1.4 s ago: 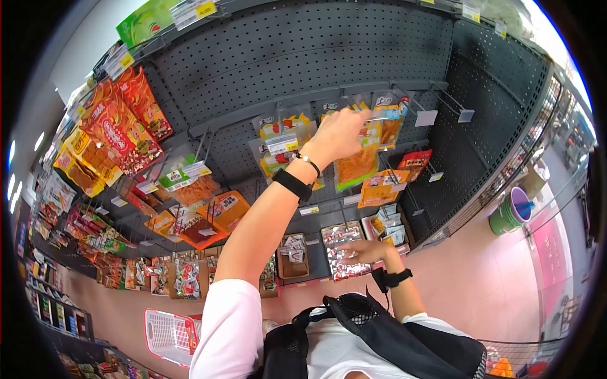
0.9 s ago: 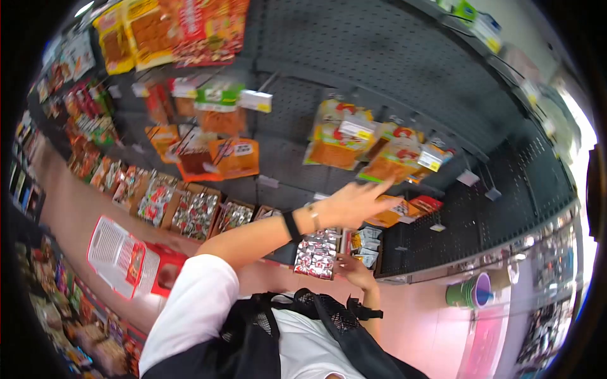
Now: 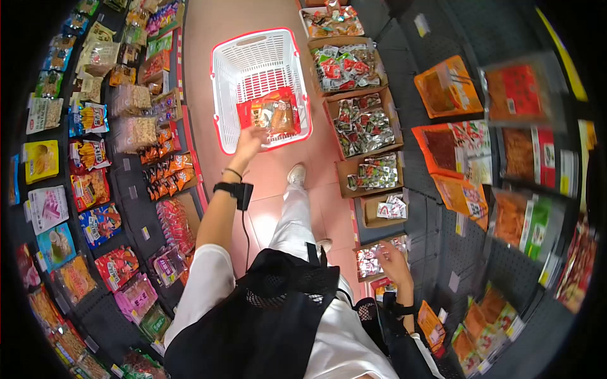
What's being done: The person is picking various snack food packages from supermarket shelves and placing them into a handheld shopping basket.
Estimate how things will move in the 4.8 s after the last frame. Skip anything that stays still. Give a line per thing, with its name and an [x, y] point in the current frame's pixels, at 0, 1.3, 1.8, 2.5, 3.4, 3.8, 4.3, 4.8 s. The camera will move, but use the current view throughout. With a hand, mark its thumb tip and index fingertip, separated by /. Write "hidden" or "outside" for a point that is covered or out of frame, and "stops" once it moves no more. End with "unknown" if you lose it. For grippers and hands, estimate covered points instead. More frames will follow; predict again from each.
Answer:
red snack packet with clear window: [272, 114] [272, 105] [374, 137] [428, 354] [426, 342] [428, 348] [432, 349] [436, 347]
left hand: [266, 139]/[267, 131] [271, 121]/[267, 121] [321, 141]/[332, 140] [425, 350]/[428, 348] [436, 315]/[453, 315] stops
right hand: [376, 255]/[380, 246] [365, 226]/[369, 217] [372, 228]/[390, 203] [415, 335]/[417, 331] [414, 336]/[413, 333] [418, 341]/[417, 339] [420, 341]/[419, 339] [424, 338]/[424, 337]

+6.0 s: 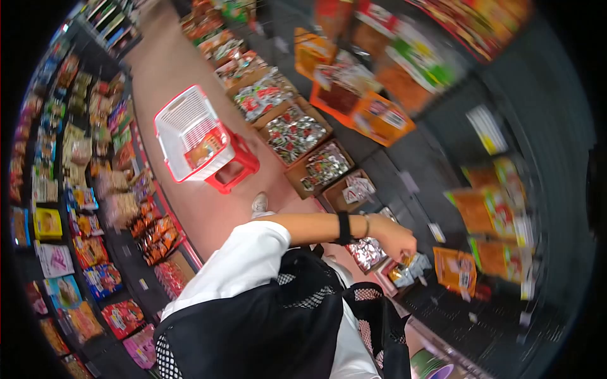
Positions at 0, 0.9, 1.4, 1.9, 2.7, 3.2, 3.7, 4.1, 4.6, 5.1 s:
red snack packet with clear window: [205, 150] [214, 154] [213, 152] [193, 113] [403, 328] [436, 318] [451, 295] [461, 289] [468, 288] [469, 284]
left hand: [399, 257]/[410, 251] [213, 164]/[204, 155] [204, 157]/[199, 156] [190, 139]/[190, 136] [376, 285]/[387, 285] [441, 269]/[447, 269] [433, 248]/[440, 243] [442, 253]/[449, 245] [452, 263]/[458, 253] [442, 275]/[448, 265]
right hand: [330, 239]/[326, 237] [330, 270]/[331, 271] [316, 252]/[316, 252] [303, 248]/[302, 247] [396, 327]/[395, 322] [424, 336]/[423, 333] [444, 309]/[442, 307] [453, 302]/[451, 299] [461, 297]/[460, 294] [465, 289]/[464, 287]

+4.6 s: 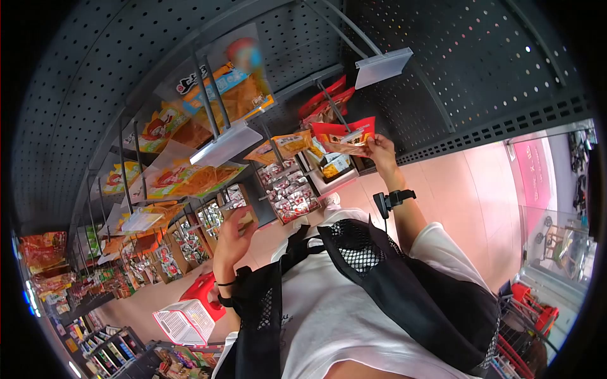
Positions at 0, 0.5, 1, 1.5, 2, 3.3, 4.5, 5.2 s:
blue and orange snack packet: hidden hidden hidden [205, 328] [205, 328] [205, 328] [215, 315] [184, 336]
left hand: [255, 222]/[249, 205] [266, 240]/[259, 224] [275, 277]/[265, 265] [265, 333]/[262, 330] [261, 352]/[252, 349] [203, 334]/[201, 333] [212, 313]/[210, 312] [189, 340]/[189, 339]
right hand: [368, 134]/[363, 136] [358, 123]/[356, 124] [355, 185]/[355, 186] [307, 243]/[307, 240] [315, 238]/[316, 232] [236, 275]/[238, 277] [257, 307]/[261, 306] [304, 312]/[304, 311]

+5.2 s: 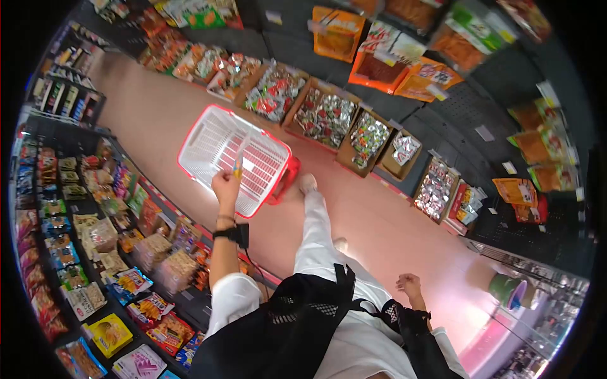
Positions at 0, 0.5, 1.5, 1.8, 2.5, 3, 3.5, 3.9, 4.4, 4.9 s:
blue and orange snack packet: [239, 161] [406, 208] [499, 205] [490, 201] [468, 168] [539, 221] [554, 210] [557, 198] [554, 189] [561, 200]
left hand: [231, 172]/[231, 171] [365, 198]/[369, 195] [417, 179]/[421, 173] [453, 208]/[458, 200] [423, 176]/[425, 169] [475, 202]/[478, 196] [494, 229]/[496, 217] [481, 235]/[482, 222] [480, 236]/[480, 224] [384, 257]/[382, 259]
right hand: [401, 275]/[398, 274] [411, 227]/[402, 219] [500, 234]/[494, 236] [498, 234]/[491, 235] [479, 187]/[474, 186] [536, 236]/[532, 235] [553, 219]/[549, 218] [556, 205]/[553, 204] [555, 195]/[551, 192] [479, 238]/[477, 236]

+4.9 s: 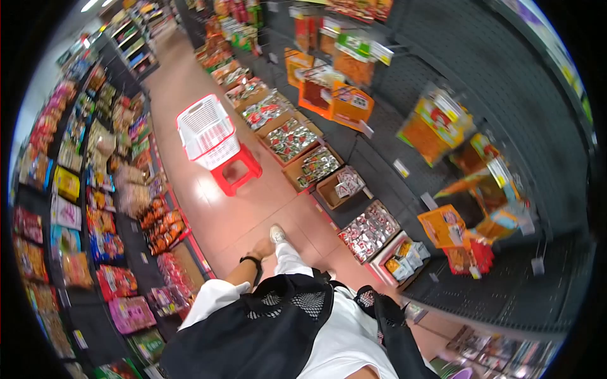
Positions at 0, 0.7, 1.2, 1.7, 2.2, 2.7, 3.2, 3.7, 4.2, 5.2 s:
white shopping basket with red rim: [207, 132] [207, 132] [207, 132] [207, 132] [213, 134] [201, 119] [205, 94] [205, 86] [199, 79] [187, 60]
left hand: [273, 243]/[272, 245] [242, 239]/[242, 242] [218, 226]/[217, 222] [194, 211]/[196, 210] [181, 203]/[182, 202] [164, 184]/[165, 184] [150, 170]/[151, 169] [157, 141]/[158, 141] [154, 135]/[155, 135] [151, 130]/[152, 132]
right hand: [388, 273]/[389, 272] [338, 203]/[336, 205] [266, 174]/[265, 176] [243, 151]/[251, 149] [249, 142]/[254, 142] [229, 119]/[233, 121] [228, 103]/[228, 103] [224, 97]/[224, 99] [215, 90]/[219, 92] [200, 65]/[200, 67]

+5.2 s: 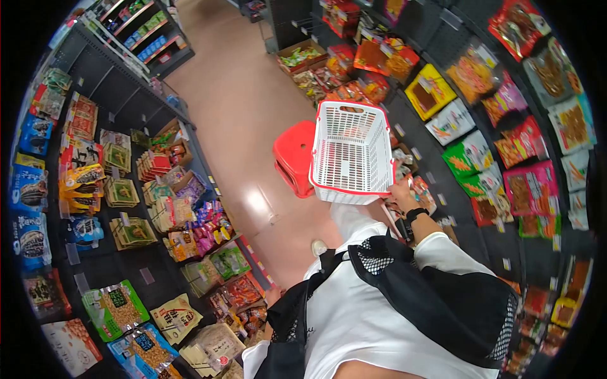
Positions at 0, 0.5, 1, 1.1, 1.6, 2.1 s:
white shopping basket with red rim: [351, 152] [304, 122] [308, 113] [308, 120] [305, 111] [304, 120]
left hand: [278, 279]/[281, 280] [274, 241]/[273, 241] [233, 180]/[232, 177] [231, 150]/[232, 150] [223, 118]/[226, 119] [216, 121]/[213, 122]
right hand: [386, 181]/[383, 182] [352, 143]/[352, 140] [357, 146]/[362, 143] [347, 158]/[357, 157] [322, 166]/[338, 161] [318, 170]/[338, 167]

